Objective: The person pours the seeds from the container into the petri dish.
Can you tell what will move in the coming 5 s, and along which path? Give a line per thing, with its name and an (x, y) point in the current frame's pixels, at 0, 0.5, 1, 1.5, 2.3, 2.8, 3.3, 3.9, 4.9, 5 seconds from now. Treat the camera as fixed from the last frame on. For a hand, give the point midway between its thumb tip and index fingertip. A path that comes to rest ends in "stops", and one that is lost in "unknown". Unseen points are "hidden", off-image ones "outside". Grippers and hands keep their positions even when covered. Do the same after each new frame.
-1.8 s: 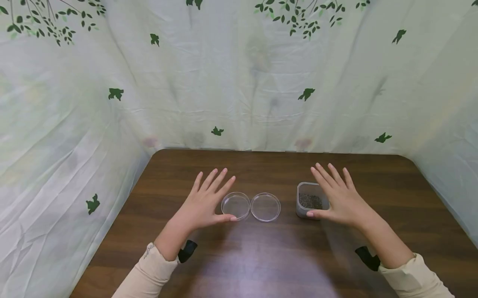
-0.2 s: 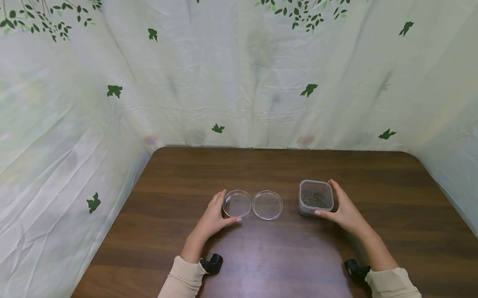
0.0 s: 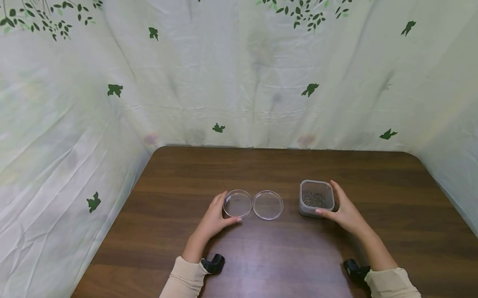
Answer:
clear square plastic seed container: (317, 198) (317, 198) (318, 195) (316, 189) (294, 179) (278, 178) (269, 175) (262, 178) (255, 181) (255, 181)
right hand: (317, 194) (316, 195) (316, 193) (315, 187) (293, 179) (274, 178) (265, 176) (257, 179) (250, 182) (249, 183)

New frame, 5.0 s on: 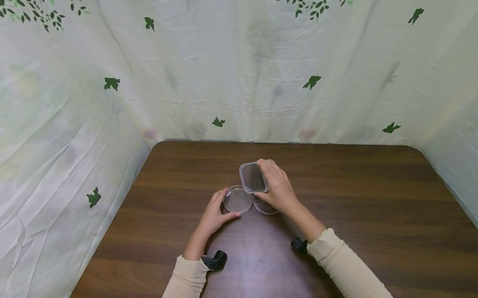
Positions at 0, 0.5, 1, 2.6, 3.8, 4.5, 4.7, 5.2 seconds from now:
right hand: (250, 178) (247, 180) (244, 181) (240, 183) (240, 184) (242, 183) (245, 180) (252, 175)

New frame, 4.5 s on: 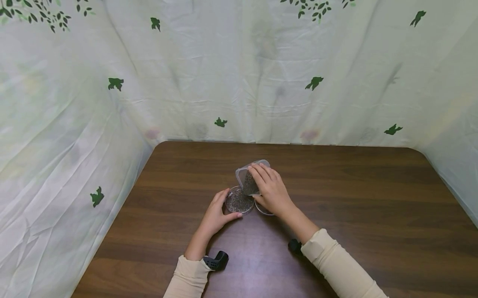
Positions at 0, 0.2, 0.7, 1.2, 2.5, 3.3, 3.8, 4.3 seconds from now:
clear square plastic seed container: (252, 177) (255, 177) (258, 175) (267, 173) (300, 174) (318, 180) (321, 184) (321, 185)
right hand: (244, 183) (247, 180) (254, 175) (265, 173) (299, 174) (316, 180) (320, 184) (322, 183)

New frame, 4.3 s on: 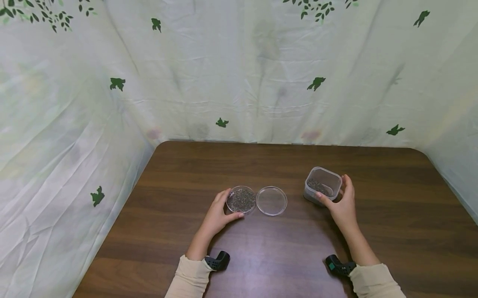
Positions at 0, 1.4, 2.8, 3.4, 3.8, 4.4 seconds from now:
right hand: (324, 184) (299, 187) (272, 200) stops

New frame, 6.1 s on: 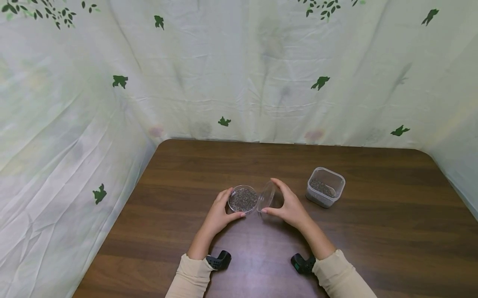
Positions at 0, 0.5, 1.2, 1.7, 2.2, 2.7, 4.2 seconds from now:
clear round petri dish lid: (267, 198) (265, 196) (261, 194) (255, 195) (251, 196) (247, 197) hidden
right hand: (259, 193) (257, 192) (253, 191) (248, 191) (243, 194) (241, 197) unknown

